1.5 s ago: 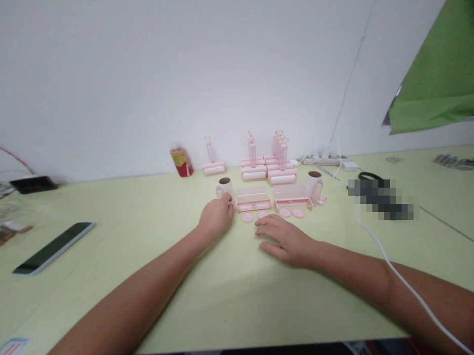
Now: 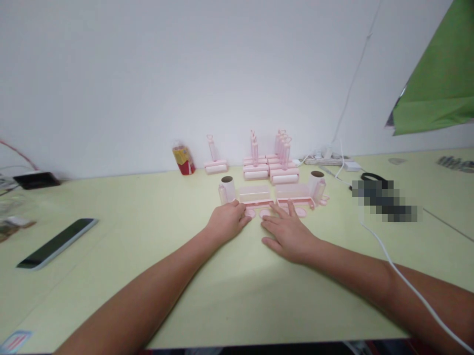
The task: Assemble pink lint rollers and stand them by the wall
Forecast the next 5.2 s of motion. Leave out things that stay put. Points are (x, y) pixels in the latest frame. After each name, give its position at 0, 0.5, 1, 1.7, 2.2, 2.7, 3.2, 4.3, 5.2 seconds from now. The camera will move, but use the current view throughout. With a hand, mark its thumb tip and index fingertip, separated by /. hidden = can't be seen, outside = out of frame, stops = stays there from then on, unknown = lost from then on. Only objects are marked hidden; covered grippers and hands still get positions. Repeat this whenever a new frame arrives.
pink lint roller frame: (216, 164) (216, 164) (216, 164) (216, 164) (217, 160) (213, 163) (180, 156) (250, 219) (210, 205)
translucent roller cover: (217, 169) (217, 169) (217, 169) (217, 169) (220, 166) (216, 169) (190, 159) (270, 222) (258, 224)
clear tube handle: (213, 151) (213, 151) (213, 151) (213, 151) (214, 148) (209, 152) (150, 153) (214, 220) (176, 197)
pink heart-loop cap: (210, 138) (210, 138) (210, 138) (210, 138) (210, 136) (206, 138) (116, 146) (170, 224) (135, 192)
left hand: (251, 217)/(243, 215) (250, 216)/(245, 211) (236, 201)/(231, 193) (213, 200)/(209, 206) (215, 163)/(205, 152) (216, 172)/(207, 169) (188, 165)/(183, 166) (249, 224)/(243, 221) (212, 201)/(213, 201)
right hand: (264, 239)/(263, 229) (262, 238)/(261, 226) (264, 238)/(261, 227) (264, 241)/(260, 229) (264, 241)/(259, 231) (262, 250)/(256, 239) (262, 249)/(256, 239) (270, 242)/(262, 211) (272, 231)/(264, 211)

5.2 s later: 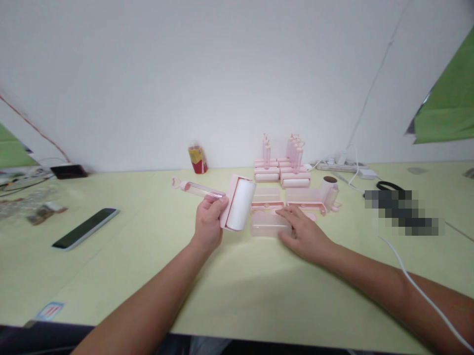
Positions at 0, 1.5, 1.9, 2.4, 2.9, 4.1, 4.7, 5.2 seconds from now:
pink lint roller frame: (229, 201) (291, 289) (288, 279) (289, 276) (286, 276) (291, 272) stops
translucent roller cover: (270, 224) (271, 214) stops
white adhesive roll: (241, 205) (293, 271) (286, 261) (282, 256) (279, 244) (281, 238) stops
clear tube handle: (203, 191) (280, 325) (289, 318) (296, 317) (290, 315) (291, 311) stops
pink heart-loop cap: (179, 183) hidden hidden hidden hidden outside stops
left hand: (227, 198)/(228, 198) (280, 260)/(268, 254) (277, 252)/(262, 251) (274, 246)/(260, 252) (274, 252)/(260, 254) (258, 226)/(255, 233) (255, 223)/(252, 217) (255, 220)/(252, 213)
right hand: (283, 232)/(275, 212) (290, 280)/(276, 275) (282, 267)/(280, 268) (278, 261)/(275, 260) (275, 252)/(273, 251) (278, 247)/(268, 233) (279, 242)/(271, 228) (279, 244)/(269, 229)

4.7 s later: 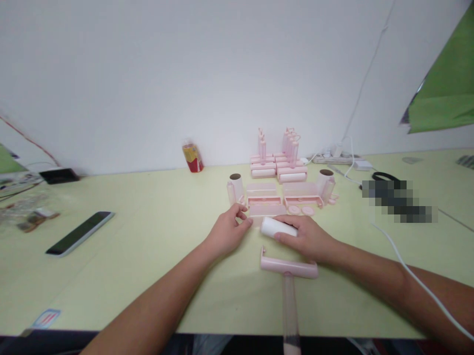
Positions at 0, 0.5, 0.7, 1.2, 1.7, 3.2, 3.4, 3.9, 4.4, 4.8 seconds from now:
white adhesive roll: (279, 230) (279, 230) (279, 232) (281, 235) (284, 218) (279, 230) (277, 227) (264, 217) (265, 218) (250, 203)
round pink end disc: (262, 226) (261, 227) (260, 229) (261, 233) (246, 219) hidden hidden (259, 242) stops
left hand: (252, 220)/(249, 214) (251, 216)/(248, 210) (263, 234)/(258, 220) (268, 242)/(259, 229) (252, 227)/(247, 220) (268, 243)/(266, 215) (265, 235)/(262, 217) (251, 218)/(250, 205) (252, 219)/(251, 206) (236, 202)/(234, 193)
right hand: (277, 237)/(268, 224) (277, 239)/(266, 225) (278, 243)/(266, 227) (279, 246)/(268, 231) (283, 226)/(275, 211) (278, 242)/(268, 221) (282, 232)/(271, 218) (285, 222)/(275, 213) (285, 225)/(275, 214) (286, 220)/(279, 211)

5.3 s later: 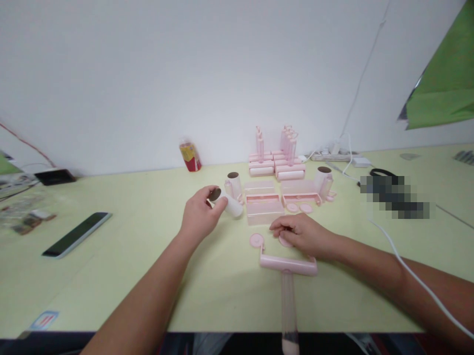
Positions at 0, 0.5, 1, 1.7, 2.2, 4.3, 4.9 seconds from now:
pink lint roller frame: (288, 264) (288, 264) (288, 264) (280, 261) (280, 261) (281, 244) (271, 224)
clear tube handle: (289, 302) (289, 302) (289, 302) (288, 302) (287, 302) (263, 239) (236, 217)
round pink end disc: (285, 238) hidden hidden (276, 236) stops
left hand: (225, 199)/(220, 190) (227, 202)/(221, 189) (232, 205)/(227, 193) (255, 243)/(257, 241) (253, 232)/(255, 224) (278, 248)/(275, 254) (254, 231)/(248, 209)
right hand: (283, 235)/(271, 232) (285, 239)/(274, 239) (284, 241)/(271, 242) (278, 258)/(276, 256) (276, 263)/(286, 266) (276, 241)/(266, 237) (281, 226)/(273, 228)

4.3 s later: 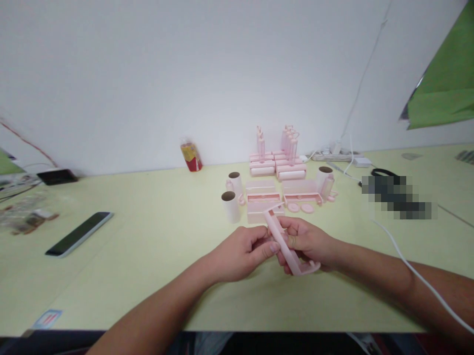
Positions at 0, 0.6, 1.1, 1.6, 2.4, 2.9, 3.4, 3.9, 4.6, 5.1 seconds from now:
pink lint roller frame: (284, 244) (273, 224) (272, 220) (270, 222) stops
clear tube handle: (265, 239) (238, 216) (247, 221) (247, 224) (273, 242) (289, 230) (297, 245) (302, 228) (293, 235) (291, 237)
pink heart-loop cap: hidden hidden hidden hidden hidden (264, 245) (269, 262) (240, 220) (228, 229) (242, 225)
left hand: (280, 248)/(277, 253) (256, 230)/(250, 209) (260, 231)/(258, 219) (248, 232)/(245, 233) (270, 251)/(271, 229) (283, 256)/(267, 251) (288, 292)/(275, 275) (256, 231)/(249, 231) (233, 233)/(217, 237) (241, 225)/(232, 229)
right hand: (279, 241)/(268, 237) (283, 226)/(275, 228) (288, 223)/(278, 218) (286, 229)/(285, 226) (275, 255)/(275, 244) (286, 231)/(280, 226) (295, 253)/(284, 245) (301, 226)/(291, 225) (287, 242)/(280, 236) (285, 244)/(279, 237)

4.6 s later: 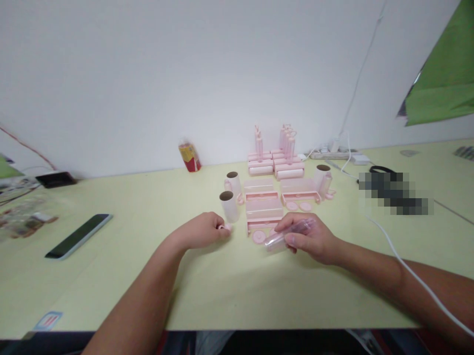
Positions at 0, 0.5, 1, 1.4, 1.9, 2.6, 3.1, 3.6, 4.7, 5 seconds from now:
clear tube handle: (290, 234) (288, 236) (287, 237) (274, 241) (225, 224) (226, 219) stops
pink heart-loop cap: (226, 229) (241, 225) stops
left hand: (231, 233)/(215, 237) (240, 224)/(231, 229) (242, 225)/(238, 226) (259, 236)/(257, 232) (228, 237)/(226, 233) (221, 247)/(209, 244) (261, 343)/outside (282, 323)/(307, 325) (292, 321)/(308, 314) (293, 320)/(308, 314)
right hand: (284, 241)/(278, 235) (283, 243)/(276, 236) (282, 244)/(276, 237) (276, 252)/(272, 240) (273, 267)/(263, 246) (273, 262)/(281, 265) (287, 273)/(292, 273) (289, 267)/(292, 269) (287, 264)/(280, 267) (287, 264)/(278, 266)

